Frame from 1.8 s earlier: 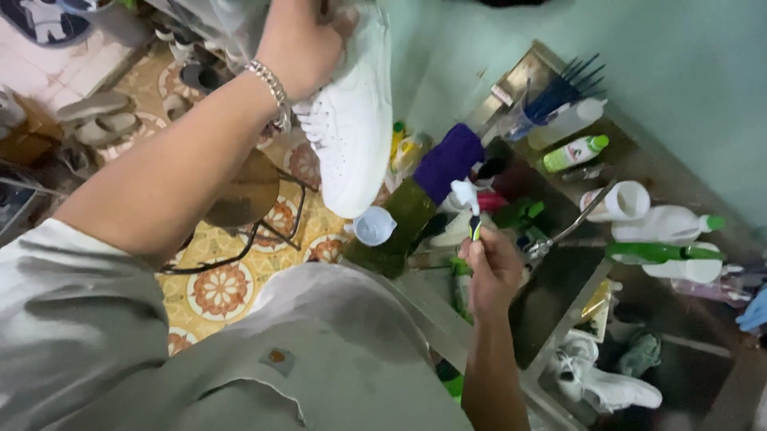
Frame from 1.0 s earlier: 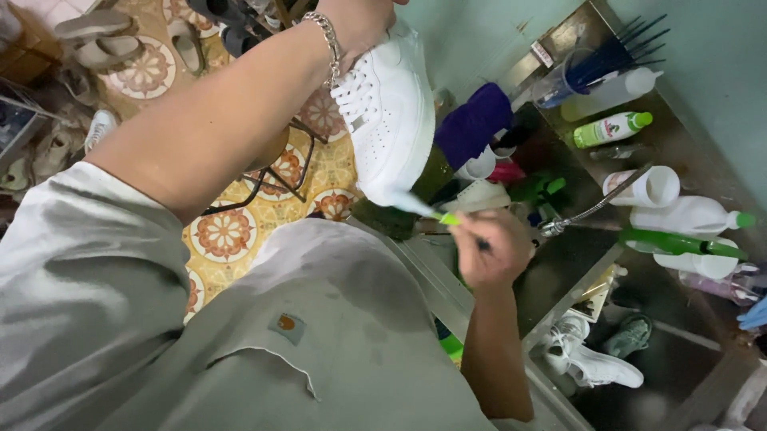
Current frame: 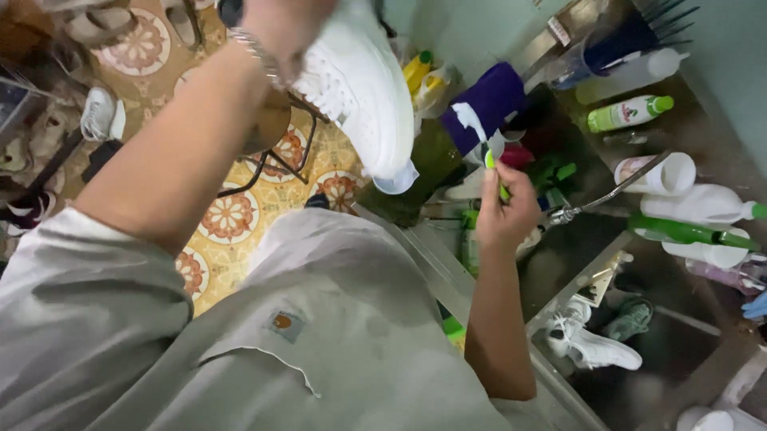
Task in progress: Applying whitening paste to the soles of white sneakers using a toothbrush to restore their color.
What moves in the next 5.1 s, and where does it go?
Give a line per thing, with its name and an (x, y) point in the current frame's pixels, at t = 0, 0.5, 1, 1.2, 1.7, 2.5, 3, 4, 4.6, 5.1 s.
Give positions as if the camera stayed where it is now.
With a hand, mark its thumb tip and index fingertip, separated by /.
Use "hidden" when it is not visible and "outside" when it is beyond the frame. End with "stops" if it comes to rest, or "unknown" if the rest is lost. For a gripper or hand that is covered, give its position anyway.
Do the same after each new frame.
green and black toothbrush: (488, 156) (396, 172) (440, 176) (471, 179) (506, 171) (506, 226) (610, 415) hidden (702, 417) (632, 332)
white leather sneaker: (357, 90) (281, 107) (289, 116) (325, 124) (374, 149) (400, 146) (526, 254) (548, 369) (547, 349) (547, 349)
white leather sneaker: (566, 328) (566, 328) (566, 328) (566, 328) (566, 328) (566, 328) (566, 328) (589, 328) (672, 369) (607, 231)
left hand: (337, 13)/(339, 6) (248, 114)/(220, 104) (252, 98)/(256, 111) (293, 105)/(291, 121) (361, 118)/(356, 137) (391, 118)/(401, 138) (570, 231)/(569, 210) (575, 374)/(583, 357) (649, 372)/(649, 377) (581, 303)/(578, 299)
right hand: (493, 173)/(495, 165) (411, 187)/(405, 183) (447, 190)/(450, 179) (477, 190)/(479, 182) (511, 181)/(513, 170) (500, 230)/(514, 222) (600, 421)/(602, 407) (580, 339)/(587, 348) (665, 400)/(675, 412) (578, 286)/(595, 317)

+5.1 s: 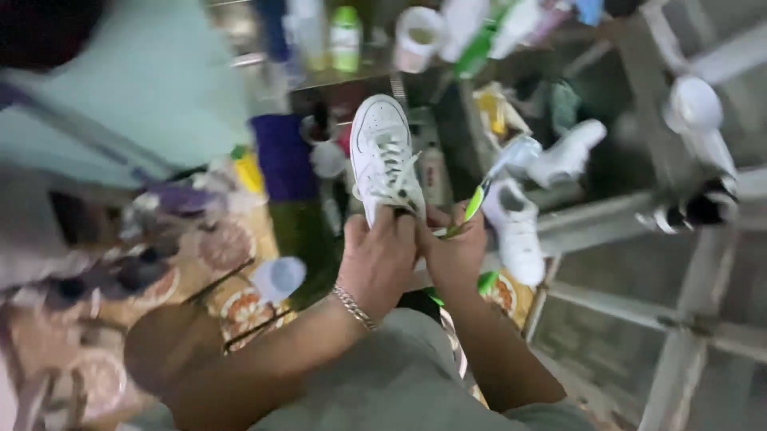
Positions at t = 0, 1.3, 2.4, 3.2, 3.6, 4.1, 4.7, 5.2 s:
green and black toothbrush: (476, 200) (273, 287) (295, 295) (304, 268) (302, 241) (279, 277) (264, 278) (266, 272)
white leather sneaker: (386, 162) (186, 345) (232, 250) (235, 283) (228, 306) (211, 332) (195, 356) (206, 344)
left hand: (416, 238)/(408, 242) (155, 388)/(179, 400) (178, 302)/(202, 323) (179, 341)/(198, 366) (169, 362)/(194, 387) (155, 391)/(178, 417) (160, 401)/(179, 405) (170, 384)/(184, 386)
right hand: (415, 219)/(446, 223) (286, 283)/(293, 285) (302, 291)/(299, 287) (309, 267)/(315, 262) (313, 239)/(315, 236) (289, 271)/(292, 269) (280, 273)/(280, 271) (268, 269)/(279, 261)

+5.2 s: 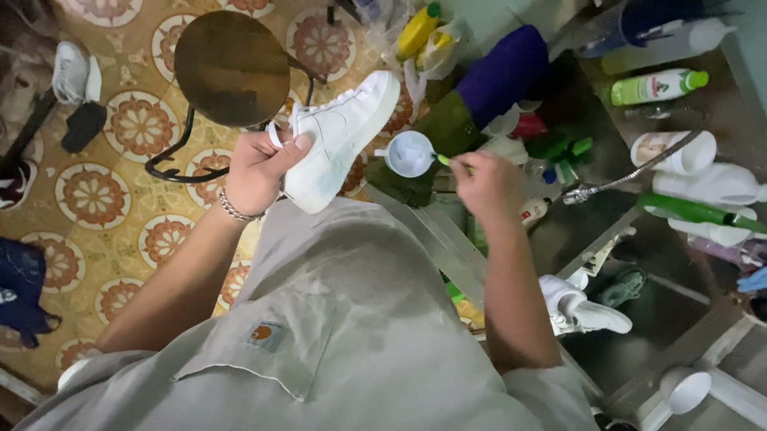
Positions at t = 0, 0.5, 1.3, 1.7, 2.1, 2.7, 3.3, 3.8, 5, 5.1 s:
green and black toothbrush: (442, 159) (543, 181) (576, 212) (565, 206) (536, 203) (483, 219) (454, 216) (412, 158) (510, 188) (493, 212)
white leather sneaker: (336, 138) (425, 171) (480, 195) (476, 182) (478, 164) (462, 134) (425, 124) (320, 103) (440, 148) (446, 149)
left hand: (303, 136)/(308, 151) (382, 162)/(360, 187) (439, 182)/(407, 206) (429, 166)/(411, 200) (427, 155)/(412, 192) (416, 129)/(419, 159) (393, 118)/(397, 152) (334, 146)/(321, 119) (444, 154)/(438, 141) (444, 154)/(439, 146)
right hand: (451, 161)/(457, 165) (556, 186)/(554, 183) (585, 218)/(584, 217) (577, 218)/(576, 214) (542, 211)/(543, 214) (496, 222)/(499, 222) (466, 212)/(471, 214) (427, 167)/(431, 172) (523, 189)/(521, 187) (504, 211)/(505, 210)

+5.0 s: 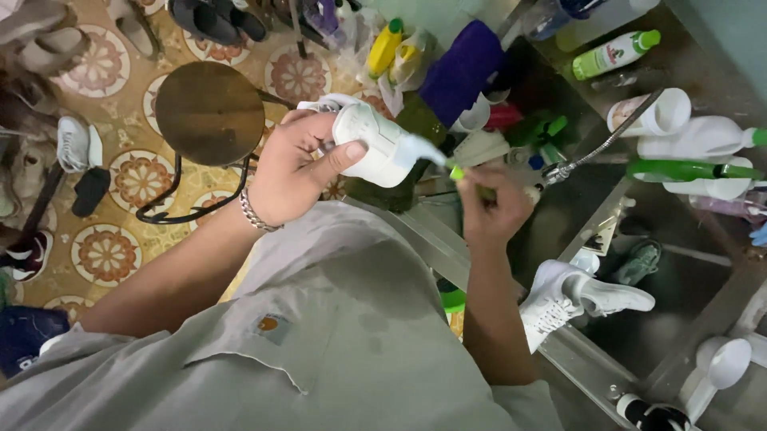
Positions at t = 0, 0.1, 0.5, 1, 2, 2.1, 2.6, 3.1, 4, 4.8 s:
green and black toothbrush: (454, 170) (440, 195) (447, 200) (462, 170) (380, 190) (371, 189) (414, 142) (381, 170) (438, 156) (468, 162)
white leather sneaker: (369, 141) (375, 141) (384, 150) (367, 152) (307, 151) (300, 152) (226, 81) (191, 45) (357, 137) (378, 147)
left hand: (372, 145)/(368, 136) (371, 145)/(370, 140) (381, 141)/(381, 158) (361, 127)/(350, 146) (306, 82)/(252, 130) (295, 80)/(244, 127) (242, 119)/(227, 125) (225, 100)/(176, 34) (368, 85)/(380, 82) (391, 92)/(408, 88)
right hand: (466, 169)/(465, 168) (450, 193)/(451, 191) (458, 196)/(461, 198) (469, 173)/(475, 174) (395, 188)/(404, 200) (387, 189)/(394, 196) (426, 151)/(428, 149) (400, 175)/(399, 186) (446, 166)/(448, 159) (478, 173)/(480, 174)

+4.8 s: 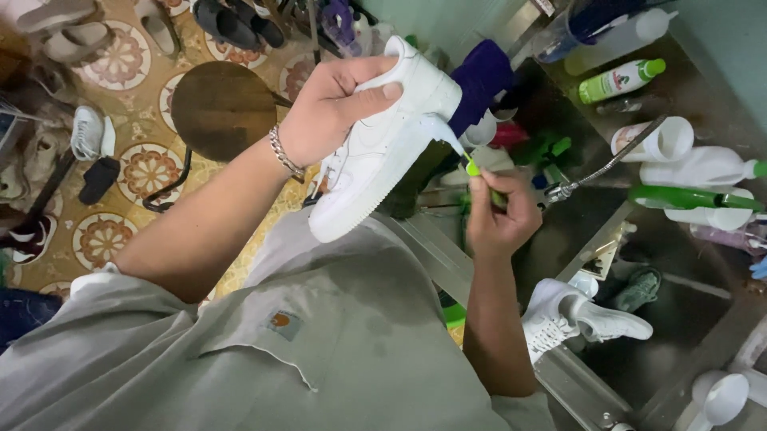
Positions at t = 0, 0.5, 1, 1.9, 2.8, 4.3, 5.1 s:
green and black toothbrush: (470, 165) (404, 217) (403, 190) (412, 162) (461, 185) (378, 166) (425, 151)
white leather sneaker: (383, 141) (365, 126) (338, 114) (298, 112) (382, 141) (280, 123) (338, 137)
left hand: (399, 89)/(416, 87) (373, 68)/(373, 52) (333, 53)/(301, 84) (276, 64)/(242, 81) (389, 84)/(338, 81) (242, 94)/(238, 106) (307, 117)/(299, 123)
right hand: (479, 177)/(482, 177) (429, 212)/(428, 223) (423, 193)/(424, 201) (422, 165)/(427, 167) (471, 194)/(473, 190) (395, 178)/(392, 183) (435, 148)/(434, 145)

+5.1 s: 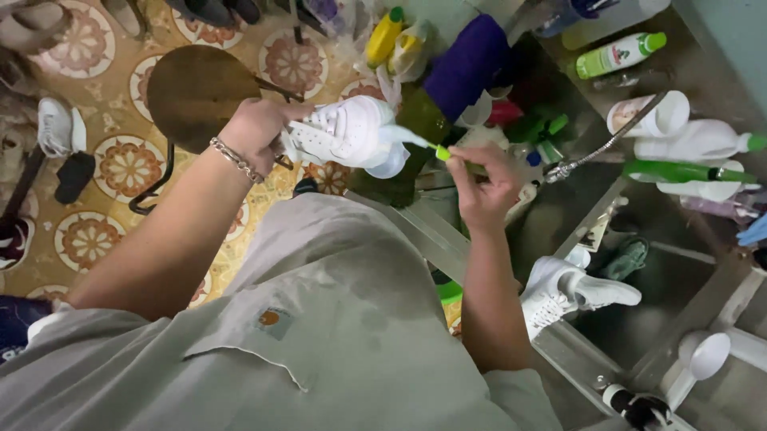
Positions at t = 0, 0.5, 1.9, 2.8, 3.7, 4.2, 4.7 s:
green and black toothbrush: (439, 151) (452, 179) (652, 233) outside (604, 408) (620, 314) (662, 329)
white leather sneaker: (339, 132) (358, 137) (517, 142) (616, 376) (560, 337) stops
white low-top sneaker: (606, 292) (606, 292) (606, 292) (606, 292) (606, 292) (617, 296) (623, 304)
left hand: (308, 115)/(300, 121) (351, 113)/(338, 125) (510, 173)/(568, 151) (568, 339)/(588, 350) (525, 264)/(537, 278) (518, 264)/(514, 262) unknown
right hand: (449, 147)/(449, 145) (468, 169)/(474, 170) (633, 250)/(620, 241) (589, 421)/outside (578, 389)/(582, 392) (607, 294)/(607, 309) (634, 314)/(641, 322)

